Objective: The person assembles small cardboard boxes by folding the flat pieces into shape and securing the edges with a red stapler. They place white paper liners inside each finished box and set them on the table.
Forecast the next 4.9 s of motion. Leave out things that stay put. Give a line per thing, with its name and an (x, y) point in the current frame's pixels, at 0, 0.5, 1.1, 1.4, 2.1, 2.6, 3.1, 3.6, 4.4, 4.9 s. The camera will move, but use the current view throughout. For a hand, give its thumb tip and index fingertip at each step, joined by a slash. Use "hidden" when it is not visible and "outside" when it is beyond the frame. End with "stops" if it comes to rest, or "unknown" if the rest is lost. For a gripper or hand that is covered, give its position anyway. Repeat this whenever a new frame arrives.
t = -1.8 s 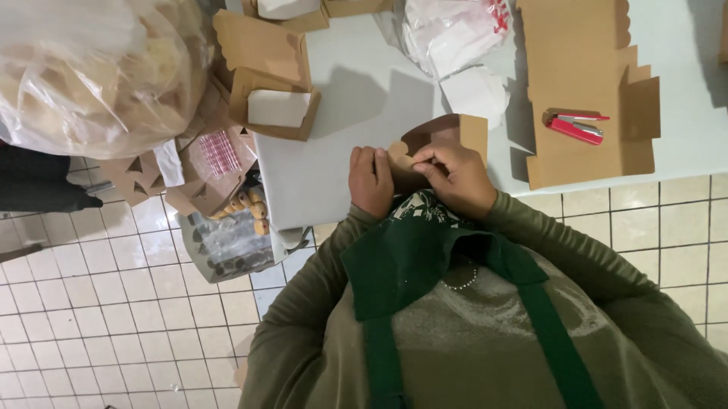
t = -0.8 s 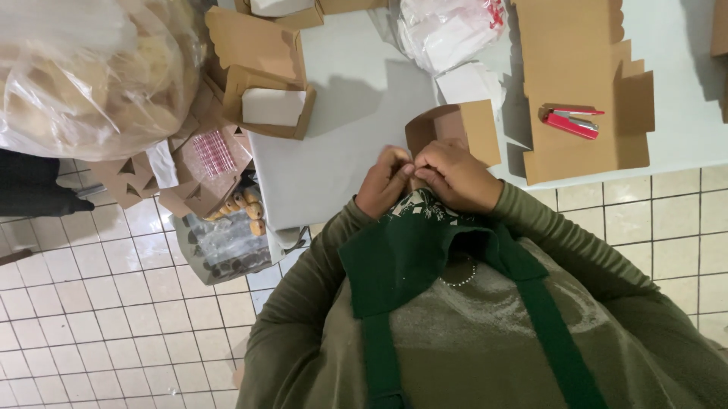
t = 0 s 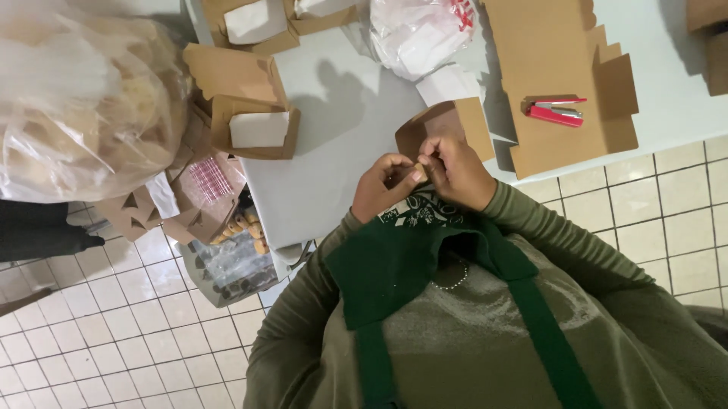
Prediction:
red stapler: (555, 111) (548, 111) (448, 132) (431, 138) (542, 77) (522, 109) stops
brown cardboard box with scalloped lid: (446, 136) (442, 143) (436, 147) (448, 143) (398, 132) (396, 128) (386, 154) (359, 143) (368, 112) (382, 100)
white paper liner: (450, 85) (450, 85) (450, 85) (450, 85) (450, 85) (450, 85) (450, 85) (438, 104) (443, 95) (367, 130)
left hand: (414, 176)/(411, 165) (407, 177)/(409, 176) (419, 185)/(417, 181) (427, 187)/(424, 182) (348, 153)/(354, 156) (334, 159)/(353, 154) (353, 146)/(359, 137) (332, 149)/(333, 153) (355, 159)/(322, 152) (327, 173)/(308, 162)
right hand: (424, 159)/(430, 154) (541, 99)/(550, 71) (439, 123)/(438, 118) (413, 127)/(417, 137) (529, 74)/(549, 65) (420, 168)/(435, 104) (409, 113)/(404, 126) (431, 122)/(442, 102) (478, 103)/(484, 92) (391, 142)/(388, 133)

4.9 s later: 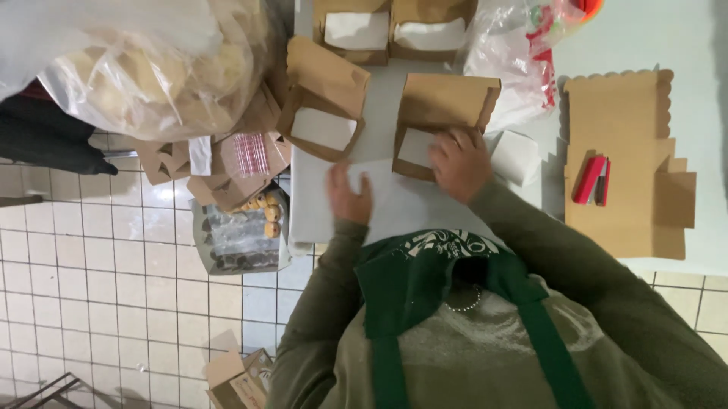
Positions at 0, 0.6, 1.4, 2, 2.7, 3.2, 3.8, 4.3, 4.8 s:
red stapler: (591, 181) (591, 181) (551, 171) (489, 184) stops
brown cardboard box with scalloped lid: (441, 125) (418, 103) (406, 115) (394, 115) (409, 101) stops
open brown cardboard box with white liner: (324, 100) (332, 84) stops
white paper liner: (421, 148) (408, 118) (412, 131) (402, 135) (406, 121) stops
brown cardboard box blank: hidden hidden hidden hidden hidden hidden (674, 148) (512, 93) (342, 165)
stack of flat cardboard blanks: (623, 165) (623, 165) (623, 165) (601, 157) (585, 150) (565, 148) (588, 101) (603, 120) (603, 120)
left hand: (363, 176)/(349, 160) (355, 149)/(350, 141) (417, 169)/(419, 149) (405, 172)/(403, 155) (463, 178)/(466, 157) (537, 194)/(542, 153) (562, 196)/(569, 154) (484, 172)/(488, 144) (367, 193)/(357, 168)
right hand: (435, 166)/(435, 156) (429, 152)/(427, 136) (525, 178)/(536, 167) (541, 198)/(558, 190) (614, 162)/(591, 160) (561, 175)/(545, 171) (723, 166)/(716, 170) (584, 170)/(581, 173) (392, 201)/(388, 196)

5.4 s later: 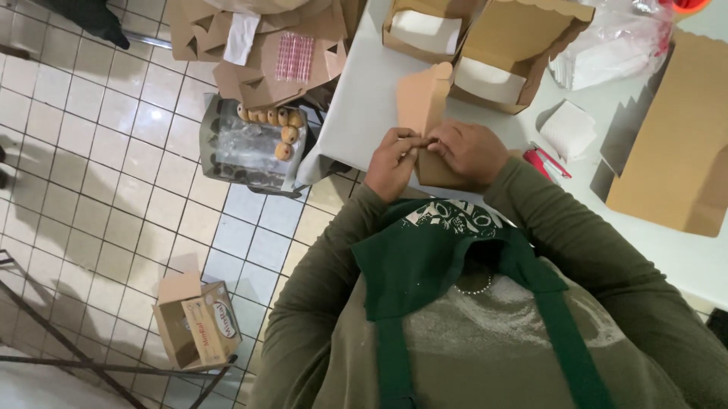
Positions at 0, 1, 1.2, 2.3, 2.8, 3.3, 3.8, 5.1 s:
red stapler: (546, 164) (529, 159) (531, 165) (446, 103) (488, 110) (540, 165) (510, 154) (535, 166)
brown cardboard box blank: (432, 131) (445, 154) (443, 155) (437, 134) (442, 150) (445, 142) (448, 137) (441, 146)
left hand: (415, 152)/(427, 141) (420, 152)/(417, 148) (420, 151)/(417, 147) (428, 148)/(428, 142) (427, 157)/(426, 145) (460, 153)/(454, 146) (469, 159)/(465, 147) (382, 130)/(391, 143)
right hand: (432, 150)/(431, 137) (539, 148)/(546, 142) (529, 178)/(540, 165) (436, 86)/(444, 103) (467, 98)/(468, 102) (520, 154)/(528, 155) (487, 162)/(494, 144) (526, 149)/(520, 124)

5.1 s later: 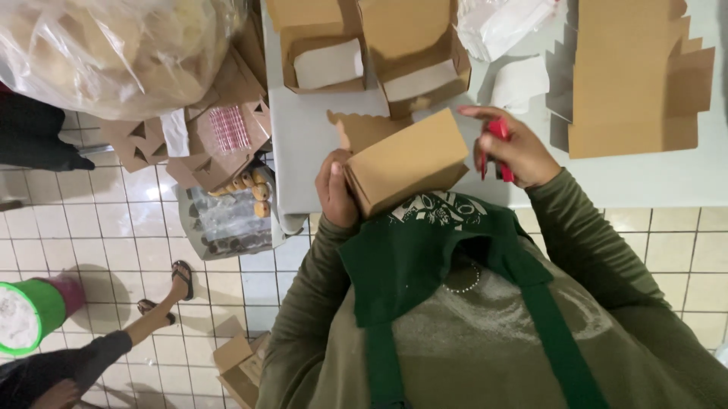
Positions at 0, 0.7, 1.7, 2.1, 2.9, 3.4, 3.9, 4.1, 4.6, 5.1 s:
red stapler: (495, 147) (426, 179) (432, 165) (424, 145) (480, 140) (446, 155) (437, 153) (433, 158) (450, 136) (439, 130)
brown cardboard box blank: (400, 157) (397, 159) (395, 149) (394, 139) (400, 156) (394, 144) (388, 142) (383, 140) (376, 137) (401, 142)
left hand: (340, 161)/(354, 168) (384, 179)/(364, 192) (406, 193)/(406, 186) (416, 184)/(410, 180) (371, 180)/(366, 182) (398, 188)/(393, 181) (406, 175)/(400, 167) (409, 174)/(401, 158) (409, 164)/(405, 162) (409, 162)/(409, 157)
right hand: (480, 135)/(469, 111) (410, 208)/(395, 149) (416, 175)/(416, 158) (422, 114)/(415, 119) (459, 133)/(461, 116) (424, 179)/(429, 165) (425, 158)/(421, 155) (424, 175)/(412, 160) (446, 110)/(437, 110) (444, 99)/(432, 106)

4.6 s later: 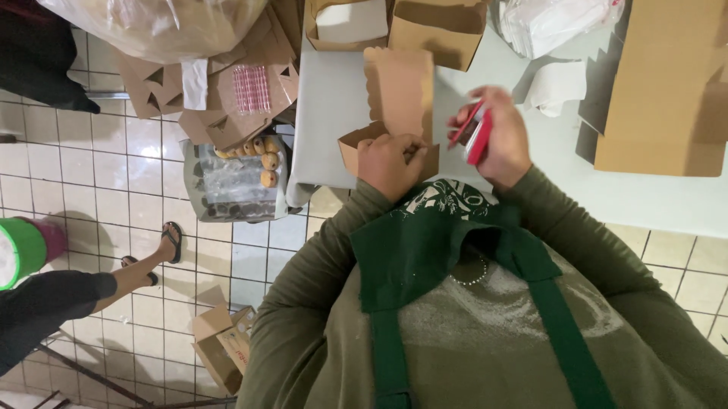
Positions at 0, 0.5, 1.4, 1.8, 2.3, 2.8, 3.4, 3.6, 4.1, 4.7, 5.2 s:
red stapler: (473, 130) (462, 122) (458, 122) (448, 116) (485, 103) (470, 116) (464, 155) (464, 161) (500, 129) (466, 117) (463, 114)
brown cardboard box blank: (396, 123) (419, 131) (413, 124) (414, 123) (431, 133) (408, 150) (381, 161) (382, 158) (395, 164) (386, 165) (384, 164)
left hand: (425, 154)/(422, 152) (426, 152)/(425, 148) (435, 157)/(429, 157) (439, 158)/(436, 155) (429, 157)/(414, 157) (410, 178)/(387, 175) (429, 163)/(425, 159) (438, 168)/(441, 163) (452, 172)/(449, 168) (452, 171)/(448, 165) (454, 169)/(449, 163)
right hand: (473, 103)/(463, 102) (473, 91)/(459, 97) (459, 98)/(456, 103) (438, 106)/(439, 113) (470, 81)/(476, 58) (447, 117)/(455, 106) (446, 168)/(449, 152) (445, 183)/(448, 167) (505, 99)/(500, 103) (449, 110)/(459, 113) (448, 106)/(455, 115)

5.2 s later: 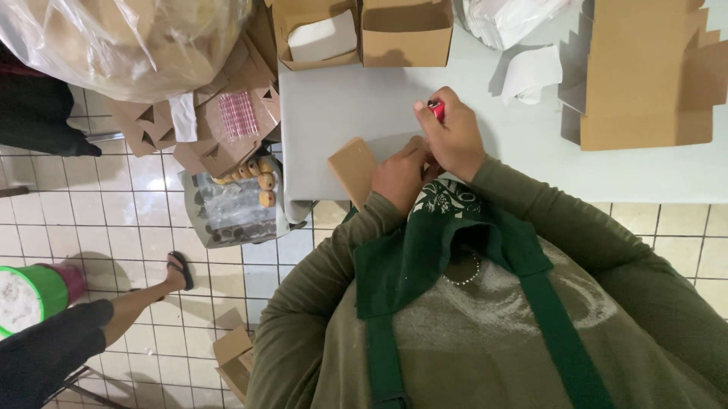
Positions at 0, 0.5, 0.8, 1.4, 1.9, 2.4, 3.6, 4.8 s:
red stapler: (437, 111) (433, 114) (507, 109) (429, 153) (435, 165) (441, 159) (484, 140) (503, 116)
brown cardboard box blank: (369, 168) (370, 165) (412, 128) (399, 127) (414, 129) (425, 135) (417, 133) (412, 139)
left hand: (437, 167)/(432, 160) (434, 169)/(428, 166) (382, 173)/(384, 166) (407, 159)/(395, 144) (385, 158)/(384, 165) (416, 185)/(409, 181) (419, 172)/(413, 173) (427, 187)/(424, 171)
right hand: (420, 105)/(430, 113) (417, 110)/(429, 118) (490, 85)/(485, 77) (406, 162)/(413, 140) (414, 168)/(416, 157) (425, 168)/(421, 162) (486, 109)/(470, 132) (490, 100)/(491, 101)

